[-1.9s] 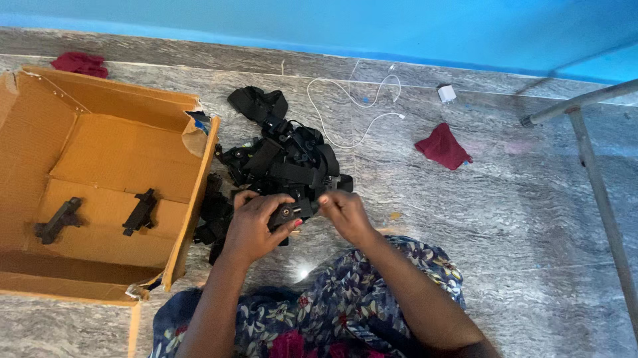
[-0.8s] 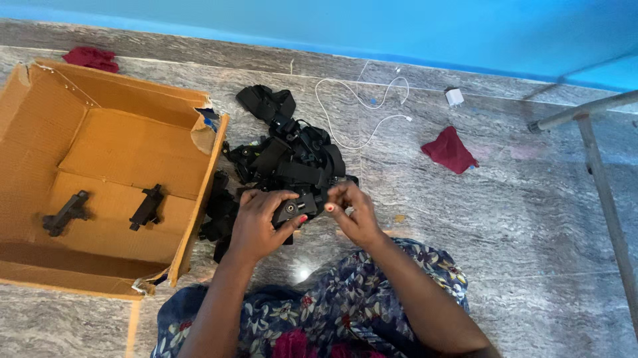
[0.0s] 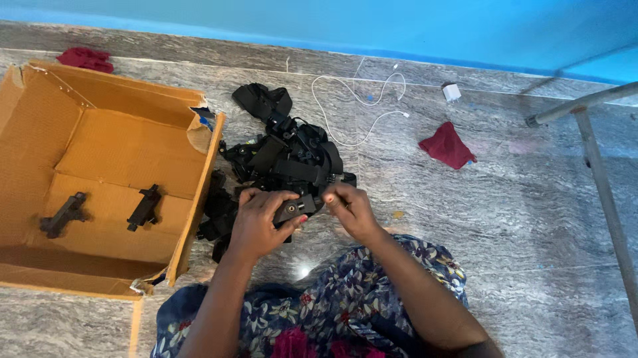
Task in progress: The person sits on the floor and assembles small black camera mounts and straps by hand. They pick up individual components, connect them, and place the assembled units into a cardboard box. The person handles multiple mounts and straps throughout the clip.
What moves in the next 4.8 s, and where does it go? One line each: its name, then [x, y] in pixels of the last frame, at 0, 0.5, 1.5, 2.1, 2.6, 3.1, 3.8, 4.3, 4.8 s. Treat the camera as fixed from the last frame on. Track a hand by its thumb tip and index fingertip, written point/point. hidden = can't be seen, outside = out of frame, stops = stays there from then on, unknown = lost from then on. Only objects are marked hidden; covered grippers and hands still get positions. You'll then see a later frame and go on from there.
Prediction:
right hand: [326, 197]/[324, 202] [326, 208]/[326, 199] [318, 207]/[317, 195] [318, 199]/[321, 211] [323, 205]/[324, 200] [319, 200]/[321, 213] [319, 205]/[317, 206] [324, 192]/[316, 208] [320, 199]/[316, 198]

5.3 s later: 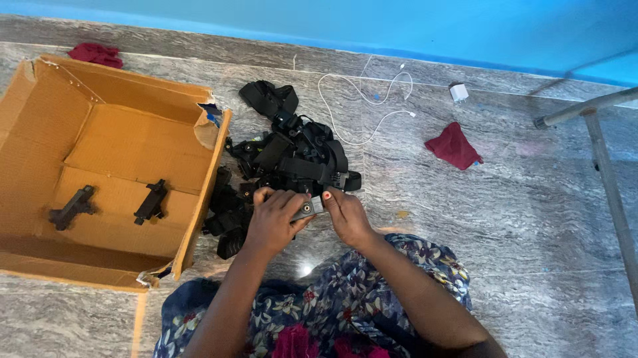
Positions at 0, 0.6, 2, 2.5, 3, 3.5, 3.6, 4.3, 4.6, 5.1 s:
black phone clamp mount with strap: [304, 208] [260, 186] [166, 171] stops
black phone clamp mount with strap: hidden hidden [291, 207] [293, 207] [292, 202] [301, 192] [302, 192] [307, 205] [314, 209] [297, 201]
left hand: [311, 217]/[305, 197] [269, 198]/[253, 174] [284, 214]/[288, 193] [287, 225]/[286, 197] [276, 209]/[277, 208] [296, 207]/[285, 175] [300, 207]/[293, 185] [316, 218]/[305, 193] [327, 222]/[311, 199] [312, 211]/[297, 191]
right hand: [326, 193]/[327, 204] [337, 184]/[322, 203] [317, 201]/[317, 201] [311, 214]/[308, 210] [312, 210]/[311, 201] [322, 197]/[323, 186] [323, 196]/[324, 187] [329, 190]/[327, 211] [331, 189]/[333, 212] [320, 204]/[318, 200]

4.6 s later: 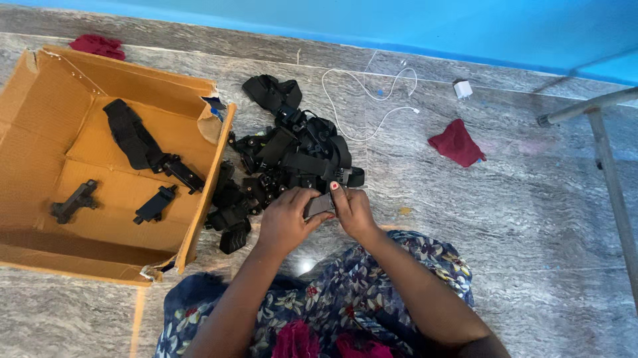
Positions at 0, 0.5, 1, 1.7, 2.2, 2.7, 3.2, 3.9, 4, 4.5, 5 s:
black phone clamp mount with strap: [317, 205] [301, 197] stops
left hand: [331, 217]/[314, 194] [316, 206]/[300, 186] [310, 204]/[295, 186] [314, 208]/[302, 187] [310, 208]/[300, 188] stops
right hand: [335, 184]/[336, 208] [323, 199]/[322, 195] [331, 193]/[331, 187] [324, 190]/[326, 197] [324, 192]/[325, 196] [325, 196]/[324, 190] [328, 195]/[329, 191] [332, 185]/[328, 189] [325, 188]/[325, 196] [325, 185]/[326, 196] [326, 191]/[326, 191]

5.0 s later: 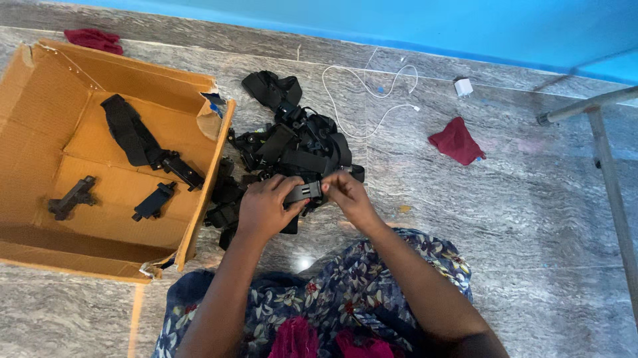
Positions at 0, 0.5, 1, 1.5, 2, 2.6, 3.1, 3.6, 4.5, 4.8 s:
right hand: [326, 188]/[326, 188] [329, 194]/[327, 184] [330, 191]/[332, 185] [332, 187]/[333, 183] [337, 181]/[336, 180] [333, 178]/[329, 185] [330, 179]/[327, 189] [331, 182]/[328, 191] [331, 179]/[330, 189] [341, 177]/[341, 173]

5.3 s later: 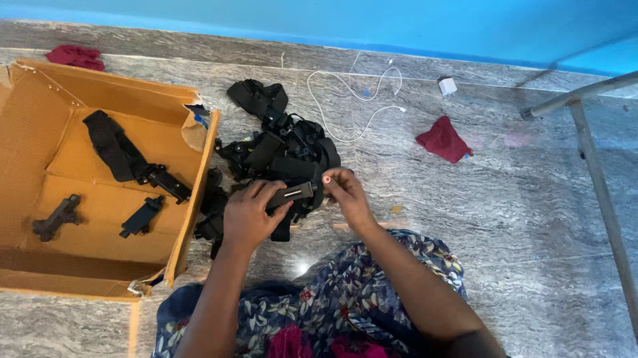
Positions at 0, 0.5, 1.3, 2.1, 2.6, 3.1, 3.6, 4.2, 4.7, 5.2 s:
right hand: [330, 182]/[328, 183] [328, 181]/[320, 182] [321, 193]/[319, 184] [323, 186]/[319, 183] [322, 188]/[320, 182] [325, 188]/[326, 182] [333, 184]/[331, 178] [331, 178]/[324, 179] stops

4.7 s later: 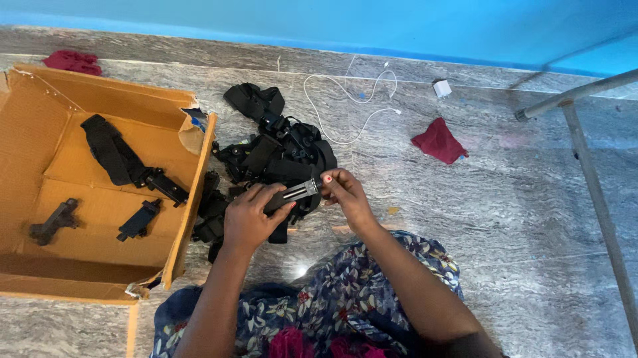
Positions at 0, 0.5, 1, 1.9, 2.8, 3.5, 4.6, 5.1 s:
black phone clamp mount with strap: [290, 195] [290, 194] [290, 195] [274, 200] [276, 207] [284, 204] [273, 223] [273, 223]
black sliding clamp jaw with rods: hidden hidden hidden [306, 186] [313, 241] stops
left hand: [292, 203]/[281, 189] [292, 204]/[281, 187] [293, 206]/[283, 187] [290, 204]/[279, 185] [291, 233]/[305, 232] [286, 228]/[299, 218] [264, 252]/[263, 246] [219, 257]/[208, 245]
right hand: [329, 180]/[325, 181] [325, 178]/[321, 183] [323, 179]/[319, 187] [327, 181]/[326, 176] [347, 193]/[347, 186] [330, 209]/[332, 193] [321, 228]/[311, 220] [317, 226]/[306, 214]

